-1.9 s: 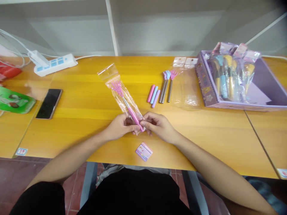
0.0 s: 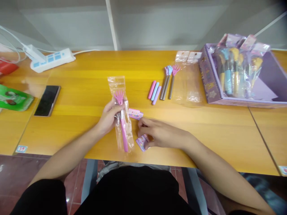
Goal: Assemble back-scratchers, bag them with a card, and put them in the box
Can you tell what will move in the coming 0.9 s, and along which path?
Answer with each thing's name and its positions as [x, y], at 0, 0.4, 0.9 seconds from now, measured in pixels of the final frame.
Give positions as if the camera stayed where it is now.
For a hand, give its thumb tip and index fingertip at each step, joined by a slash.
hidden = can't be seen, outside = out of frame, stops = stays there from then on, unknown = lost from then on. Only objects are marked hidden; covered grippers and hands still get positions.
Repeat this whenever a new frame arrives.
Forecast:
pink back-scratcher in a clear plastic bag: [122, 116] [141, 149] [141, 150]
small pink and purple printed card: [143, 142] [153, 132] [157, 138]
left hand: [126, 106]/[124, 103] [148, 145]/[143, 140] [147, 140]/[144, 133]
right hand: [145, 148]/[140, 139] [151, 131]/[154, 129] [155, 139]/[149, 139]

